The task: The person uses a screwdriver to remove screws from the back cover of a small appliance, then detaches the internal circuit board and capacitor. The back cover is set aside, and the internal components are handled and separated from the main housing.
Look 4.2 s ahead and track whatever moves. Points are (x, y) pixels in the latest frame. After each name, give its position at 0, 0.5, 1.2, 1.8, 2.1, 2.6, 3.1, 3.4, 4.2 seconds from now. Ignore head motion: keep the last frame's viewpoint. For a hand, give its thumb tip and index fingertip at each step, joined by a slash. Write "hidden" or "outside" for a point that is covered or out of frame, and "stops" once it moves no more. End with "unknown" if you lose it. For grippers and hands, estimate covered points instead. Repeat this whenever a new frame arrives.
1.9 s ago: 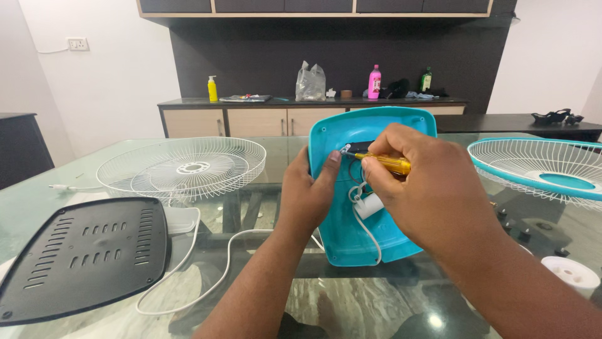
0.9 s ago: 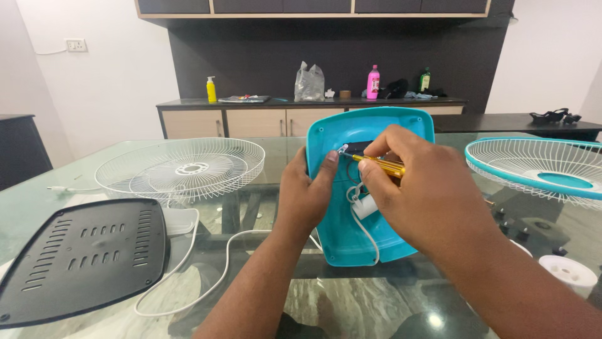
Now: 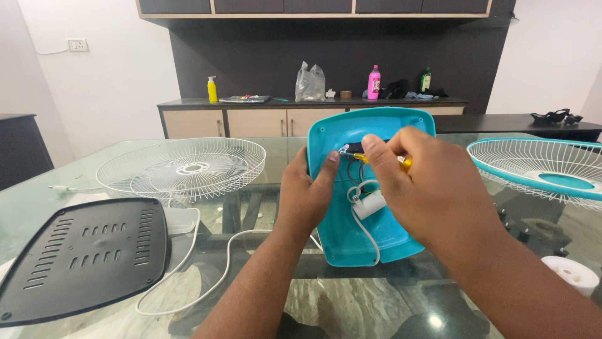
right hand: (369, 147)/(388, 170) (361, 171)/(371, 156) (369, 167)/(375, 162) (366, 154)/(375, 154) (368, 168)/(372, 155) (363, 161)/(380, 162) (369, 161)/(389, 174) (369, 167)/(376, 160) (368, 171)/(371, 155)

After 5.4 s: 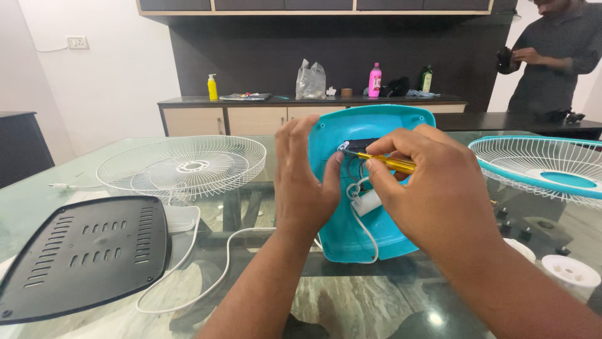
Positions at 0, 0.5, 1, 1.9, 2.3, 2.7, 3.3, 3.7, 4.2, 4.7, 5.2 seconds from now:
yellow-handled screwdriver: (384, 161) (380, 161) (403, 171) (427, 176) (438, 176) (438, 176) (439, 186) (535, 212) outside (596, 235) (594, 237)
left hand: (336, 154)/(315, 116) (341, 157)/(341, 143) (337, 153)/(331, 145) (366, 155)/(367, 145) (395, 183)/(396, 173) (395, 185)/(401, 191) (412, 202)/(415, 198) (471, 251)/(477, 240) (574, 284)/(576, 264) (569, 280)/(576, 256) (554, 266)/(559, 243)
right hand: (373, 167)/(375, 152) (375, 171)/(375, 151) (397, 170)/(407, 168) (406, 198)/(397, 183) (398, 196)/(407, 183) (400, 198)/(407, 192) (414, 212)/(417, 203) (515, 244)/(523, 238) (587, 270)/(601, 273) (588, 271)/(592, 272) (583, 274)/(584, 270)

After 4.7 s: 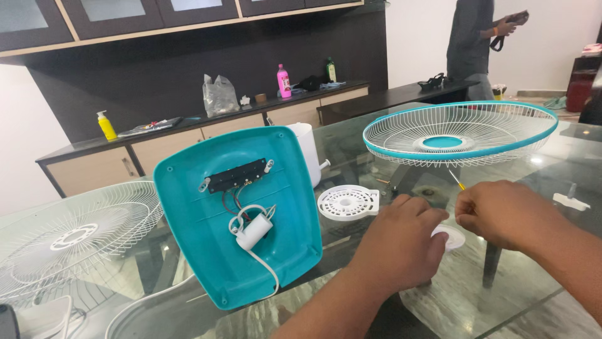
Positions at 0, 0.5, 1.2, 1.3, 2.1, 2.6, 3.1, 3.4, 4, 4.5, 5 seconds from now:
yellow-handled screwdriver: (464, 190) (463, 192) (492, 191) (493, 191) (360, 182) (309, 182) (309, 188) (313, 187) (320, 179) (317, 153) (313, 156)
left hand: (443, 243)/(445, 219) (429, 235)/(429, 212) (375, 192)/(375, 180) (356, 181)/(356, 171) (237, 130)/(218, 101) (264, 165)/(250, 128) (267, 164)/(258, 130) (270, 165)/(259, 130) (272, 163)/(260, 129) (277, 162)/(261, 130) (278, 162)/(260, 125)
right hand: (465, 223)/(469, 222) (462, 227)/(464, 222) (473, 222)/(479, 216) (472, 218)/(478, 212) (352, 191)/(377, 148) (296, 182)/(301, 167) (297, 188)/(304, 177) (299, 184)/(308, 177) (301, 176)/(310, 171) (296, 157)/(308, 153) (292, 159)/(304, 164)

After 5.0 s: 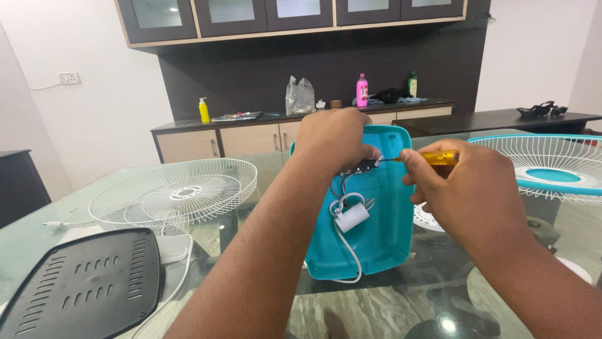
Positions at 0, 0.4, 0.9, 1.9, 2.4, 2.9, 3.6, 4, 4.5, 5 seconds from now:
yellow-handled screwdriver: (425, 158) (422, 161) (422, 162) (423, 169) (422, 168) (421, 167) (417, 168) (423, 167) stops
left hand: (379, 160)/(365, 123) (377, 159)/(363, 123) (377, 160)/(362, 124) (377, 160)/(364, 124) (377, 160)/(363, 125) (373, 174)/(360, 125) stops
right hand: (404, 158)/(411, 165) (403, 164)/(408, 161) (411, 153)/(427, 179) (403, 165)/(424, 180) (403, 169)/(422, 174) (403, 165)/(416, 173) (407, 160)/(413, 184) (403, 170)/(408, 165) (409, 160)/(421, 179) (409, 173)/(412, 165)

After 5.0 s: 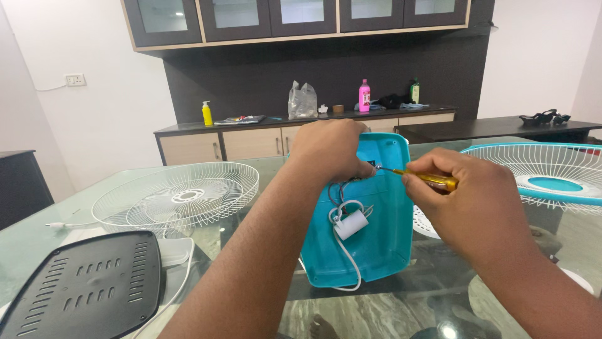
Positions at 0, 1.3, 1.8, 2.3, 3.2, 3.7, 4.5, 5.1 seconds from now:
right hand: (406, 181)/(410, 173) (401, 180)/(416, 178) (407, 173)/(420, 179) (400, 179)/(408, 173) (408, 166)/(416, 182) (401, 182)/(406, 173) (399, 183)/(402, 176) (405, 187)/(403, 176)

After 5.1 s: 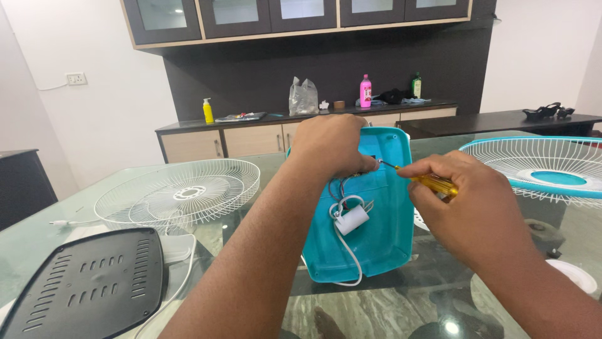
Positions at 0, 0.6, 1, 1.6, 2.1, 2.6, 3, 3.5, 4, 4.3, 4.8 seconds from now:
yellow-handled screwdriver: (423, 178) (424, 183) (426, 180) (415, 183) (395, 156) (396, 158) (400, 161) (420, 209) (419, 217) (419, 215) hidden
left hand: (375, 174)/(361, 131) (377, 173)/(361, 126) (378, 173)/(361, 128) (378, 172)/(360, 125) (375, 172)/(360, 131) (377, 175)/(359, 127) (375, 176)/(361, 126) (372, 173)/(355, 126) (378, 173)/(351, 128) (379, 142)/(352, 107) (440, 208)/(431, 191)
right hand: (407, 183)/(405, 172) (407, 189)/(407, 177) (411, 179)/(414, 170) (418, 190)/(408, 181) (386, 168)/(382, 152) (385, 165)/(381, 155) (387, 166)/(388, 153) (401, 216)/(414, 214) (396, 223)/(395, 217) (399, 220)/(398, 215) (418, 222)/(418, 215)

